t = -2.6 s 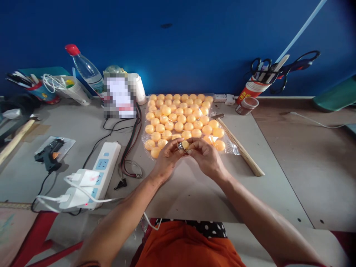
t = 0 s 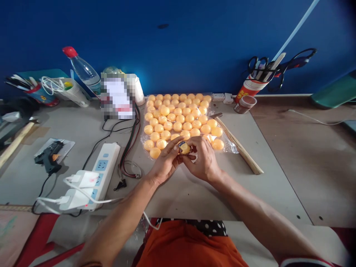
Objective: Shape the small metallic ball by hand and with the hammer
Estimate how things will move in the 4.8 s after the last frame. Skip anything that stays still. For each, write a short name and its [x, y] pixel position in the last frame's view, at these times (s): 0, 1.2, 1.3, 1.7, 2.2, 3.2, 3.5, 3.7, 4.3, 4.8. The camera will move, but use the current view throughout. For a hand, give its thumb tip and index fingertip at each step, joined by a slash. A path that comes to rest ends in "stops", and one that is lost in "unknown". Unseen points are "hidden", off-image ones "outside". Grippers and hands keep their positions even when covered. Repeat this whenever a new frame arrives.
small metallic ball with yellowish core: [184, 148] [169, 139] [169, 139] [172, 140] [172, 144] [163, 143] stops
hammer with wooden handle: [234, 139] [234, 139] [234, 139] [234, 139] [234, 139] [208, 145] [194, 148] [191, 149] [192, 151] [198, 148]
left hand: [179, 147]/[185, 139] [173, 142]/[170, 133] [174, 142]/[170, 133] [178, 146]/[174, 134] [169, 141]/[173, 135] [150, 129]/[168, 142] [147, 129]/[167, 140] [147, 129]/[164, 143] [147, 130]/[164, 146] [147, 130]/[165, 147]
right hand: [185, 154]/[187, 148] [195, 145]/[190, 147] [194, 145]/[190, 147] [206, 137]/[200, 134] [219, 129]/[220, 123] [206, 138]/[203, 147] [192, 145]/[197, 157] [193, 149]/[199, 159] [194, 151]/[198, 160] [196, 150]/[195, 158]

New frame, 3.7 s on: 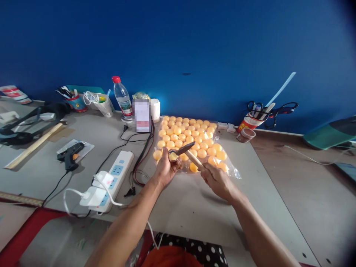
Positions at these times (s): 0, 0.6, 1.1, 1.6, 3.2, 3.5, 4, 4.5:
small metallic ball with yellowish core: [173, 156] [174, 158] [176, 157] [176, 159] [178, 161] stops
hammer with wooden handle: [201, 167] [202, 169] [207, 166] [206, 168] [207, 169] [210, 169] [208, 170] [207, 171]
left hand: [164, 143]/[177, 158] [165, 144]/[177, 160] [165, 144]/[178, 161] [168, 144]/[180, 160] [174, 147]/[179, 161] stops

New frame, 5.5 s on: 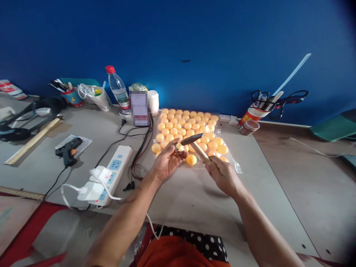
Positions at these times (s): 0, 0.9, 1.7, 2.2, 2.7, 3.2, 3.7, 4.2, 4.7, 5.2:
small metallic ball with yellowish core: [180, 148] [176, 146] [178, 147] [179, 156] [181, 153] [181, 153] [184, 158] hidden hidden hidden
hammer with wooden handle: [208, 162] [205, 163] [221, 152] [237, 151] [233, 156] [236, 158] stops
left hand: [176, 145]/[180, 140] [180, 149]/[177, 140] [180, 148]/[180, 141] [183, 151]/[179, 151] [184, 151]/[183, 148] [186, 155]/[185, 149] [191, 159]/[189, 154] [186, 166]/[198, 163] [187, 165]/[194, 158] unknown
right hand: [207, 161]/[205, 167] [206, 163]/[210, 171] [218, 153]/[218, 153] [232, 150]/[234, 146] [234, 150]/[233, 146] [209, 162]/[203, 164] [209, 160]/[204, 160] [208, 157]/[205, 158] [210, 162]/[204, 161] [209, 160]/[206, 161]

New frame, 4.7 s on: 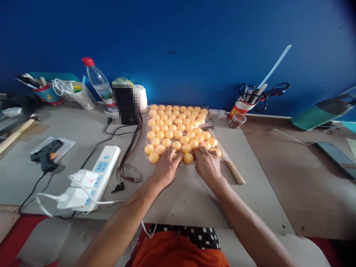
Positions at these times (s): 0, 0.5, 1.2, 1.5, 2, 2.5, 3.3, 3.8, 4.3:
small metallic ball with yellowish core: hidden hidden [177, 153] [178, 156] [181, 154] stops
right hand: [200, 157]/[195, 156] [200, 155]/[197, 156] [200, 152]/[198, 151] [196, 151]/[196, 152] [196, 152]/[197, 155] [192, 157]/[191, 156] [188, 161]/[187, 162] stops

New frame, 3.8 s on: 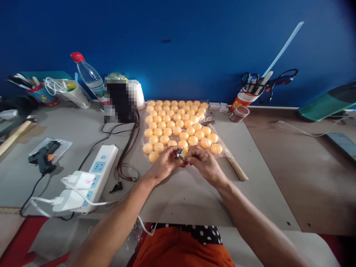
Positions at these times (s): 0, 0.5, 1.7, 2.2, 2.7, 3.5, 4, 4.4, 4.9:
small metallic ball with yellowish core: [181, 154] [181, 154] [181, 154] [181, 155] [182, 154] [175, 148] [175, 149] [175, 148] [181, 153]
left hand: [186, 161]/[184, 152] [186, 161]/[183, 151] [187, 162]/[183, 151] [188, 161]/[183, 151] [187, 160]/[185, 150] [179, 151]/[177, 145] [178, 152]/[177, 145] [178, 152]/[177, 145] [183, 158]/[183, 147]
right hand: [186, 159]/[187, 160] [186, 158]/[186, 161] [187, 159]/[187, 164] [187, 159]/[188, 163] [185, 156]/[190, 156] [202, 148]/[199, 149] [200, 149]/[197, 152] [197, 149]/[194, 147] [195, 148]/[193, 148]

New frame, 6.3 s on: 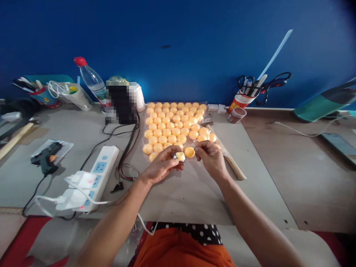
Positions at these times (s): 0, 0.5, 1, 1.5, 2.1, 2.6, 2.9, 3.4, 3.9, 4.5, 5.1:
right hand: [196, 148]/[197, 150] [194, 152]/[195, 153] [193, 157]/[193, 157] [195, 154]/[194, 157] [192, 157]/[190, 160] [194, 155]/[195, 154] [188, 156]/[190, 157] [185, 157]/[187, 159] [184, 158]/[186, 160] [186, 157]/[187, 160] [186, 158]/[189, 161]

